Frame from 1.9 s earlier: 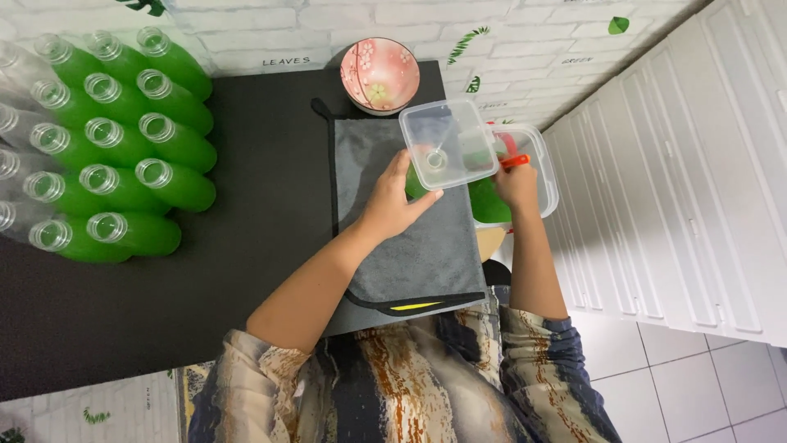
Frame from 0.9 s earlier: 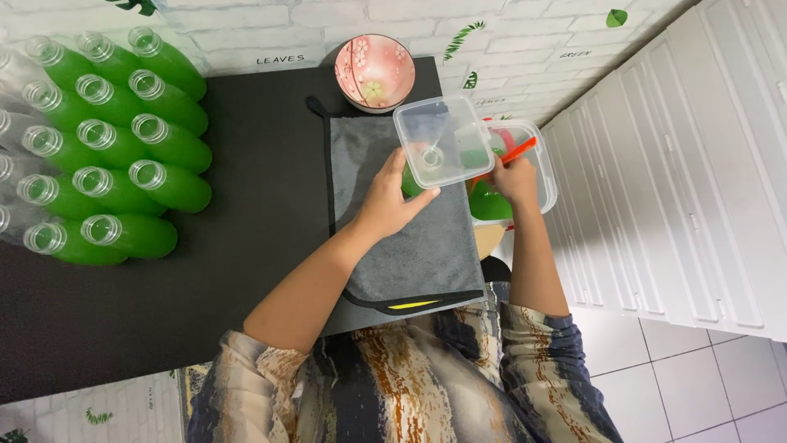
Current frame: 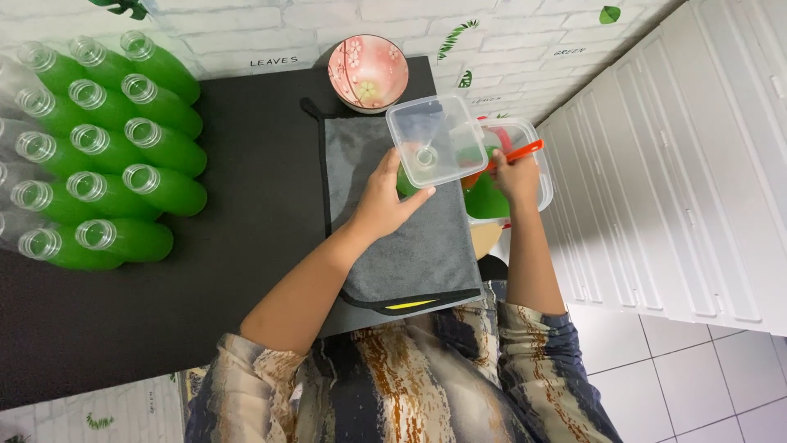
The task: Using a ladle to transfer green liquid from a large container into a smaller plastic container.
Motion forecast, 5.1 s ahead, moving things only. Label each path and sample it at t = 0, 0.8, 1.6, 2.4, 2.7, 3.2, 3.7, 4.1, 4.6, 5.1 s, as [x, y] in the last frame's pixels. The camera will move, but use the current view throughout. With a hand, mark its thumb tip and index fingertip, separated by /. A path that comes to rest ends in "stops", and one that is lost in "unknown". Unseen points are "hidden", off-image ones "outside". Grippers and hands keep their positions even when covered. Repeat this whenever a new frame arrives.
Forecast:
orange plastic ladle: [502, 161] [517, 155] [522, 157] [530, 159] [570, 156] [620, 139] [537, 149] [541, 155] stops
left hand: [435, 188]/[416, 144] [436, 186]/[415, 143] [434, 190]/[415, 145] [437, 200]/[420, 155] stops
right hand: [496, 152]/[496, 163] [538, 133]/[519, 155] [551, 137]/[522, 153] [565, 140]/[532, 156] [611, 137]/[572, 152] [686, 108]/[620, 137] [565, 115]/[527, 140] [570, 129]/[535, 143] [583, 132]/[547, 143] [580, 140]/[545, 147]

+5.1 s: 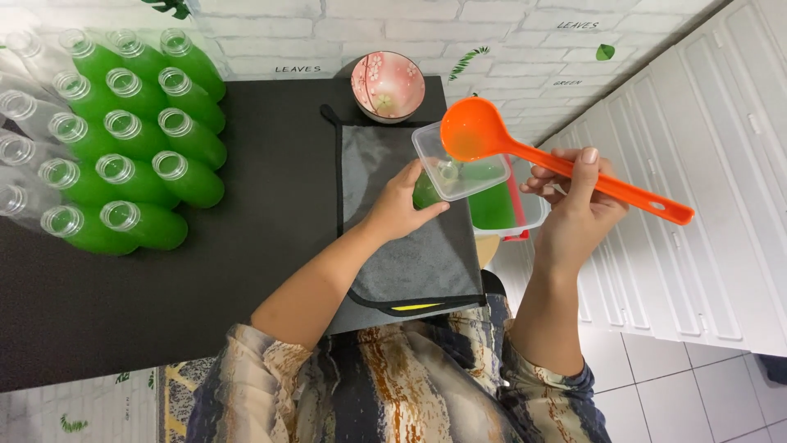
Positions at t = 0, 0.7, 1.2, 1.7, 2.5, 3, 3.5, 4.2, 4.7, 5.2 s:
orange plastic ladle: [558, 165] [549, 175] [538, 195] [587, 168] [491, 171] [496, 171] [499, 170] [502, 170] stops
right hand: [592, 149]/[558, 155] [581, 170]/[554, 164] [549, 212]/[540, 195] [616, 159]/[588, 170] [468, 170]/[477, 163] [473, 172]/[477, 168] [478, 174]/[482, 176] [487, 171]/[489, 174] [487, 160]/[491, 165] [491, 158]/[492, 179]

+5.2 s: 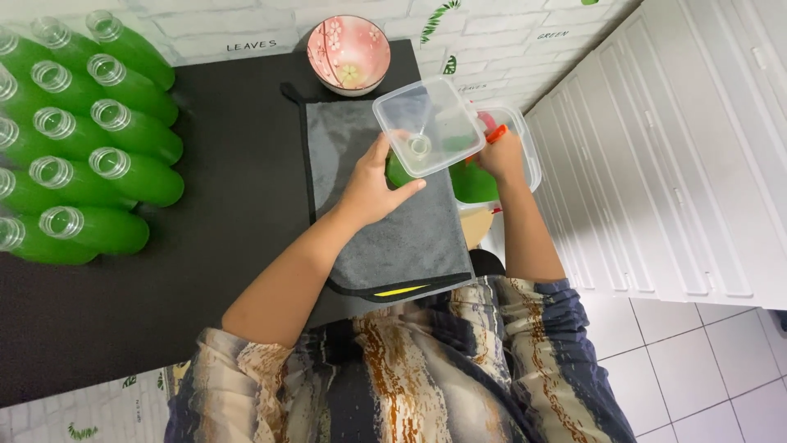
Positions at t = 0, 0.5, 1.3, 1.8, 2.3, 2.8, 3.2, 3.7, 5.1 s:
orange plastic ladle: [489, 139] [488, 137] [492, 132] [488, 135] [492, 131] [497, 128] [500, 130] [506, 130] [608, 96]
right hand: [472, 129]/[474, 152] [486, 119]/[490, 136] [494, 111]/[493, 131] [469, 137]/[467, 150] [495, 111]/[492, 131] [506, 106]/[498, 129] [515, 103]/[500, 126] [524, 104]/[500, 124] [656, 69]/[603, 96]

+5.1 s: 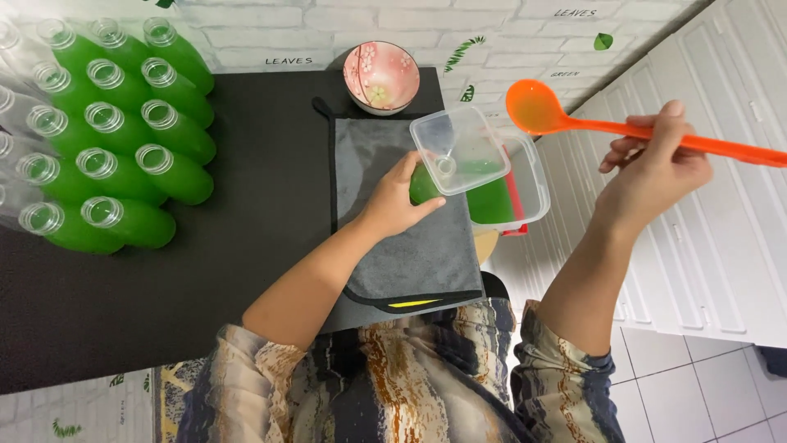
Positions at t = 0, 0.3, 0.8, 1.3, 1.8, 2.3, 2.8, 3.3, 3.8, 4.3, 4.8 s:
orange plastic ladle: [631, 130] [617, 127] [589, 137] [582, 140] [583, 140] [578, 142] [574, 144] [568, 149] [539, 167] [606, 148] [505, 166]
right hand: [676, 111]/[626, 130] [662, 100]/[609, 123] [621, 113]/[575, 132] [613, 117]/[572, 134] [614, 119]/[573, 133] [608, 123]/[572, 136] [608, 125]/[568, 137] [600, 134]/[566, 136] [560, 174]/[542, 162] [657, 150]/[618, 146] [492, 166]/[496, 169]

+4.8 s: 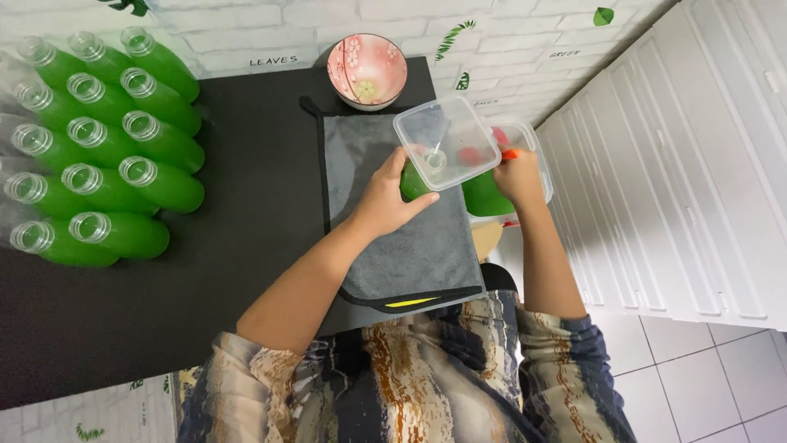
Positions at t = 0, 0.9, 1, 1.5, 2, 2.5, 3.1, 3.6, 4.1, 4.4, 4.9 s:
right hand: [490, 156]/[494, 160] [476, 164]/[478, 160] [479, 160]/[482, 163] [479, 157]/[483, 169] [478, 159]/[485, 162] [479, 159]/[487, 150] [473, 157]/[482, 154] [483, 152]/[487, 166] stops

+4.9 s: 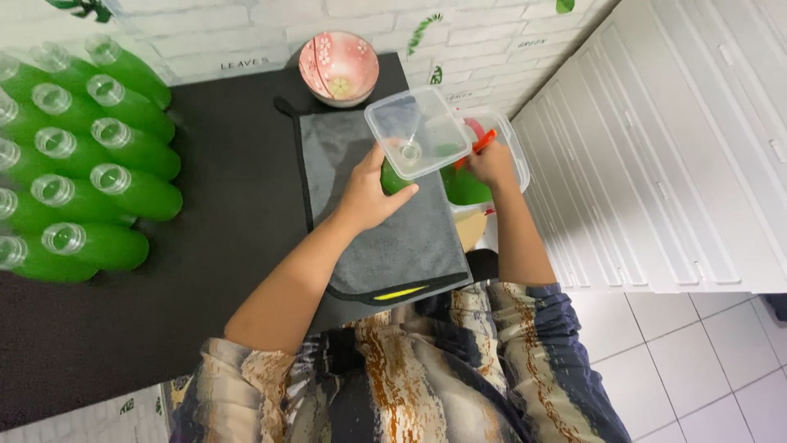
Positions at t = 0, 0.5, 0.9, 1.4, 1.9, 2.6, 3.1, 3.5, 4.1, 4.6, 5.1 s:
orange plastic ladle: [476, 148] [480, 145] [486, 141] [489, 137] [475, 145] [481, 143] [480, 143] [490, 139] [494, 137] [497, 139] [525, 140]
right hand: [463, 147]/[467, 154] [464, 144]/[466, 152] [484, 129]/[478, 144] [496, 117]/[489, 137] [463, 145]/[464, 155] [482, 123]/[478, 141] [479, 126]/[478, 147] [499, 117]/[490, 137] [507, 114]/[491, 135] [522, 115]/[503, 137] [553, 118]/[528, 133]

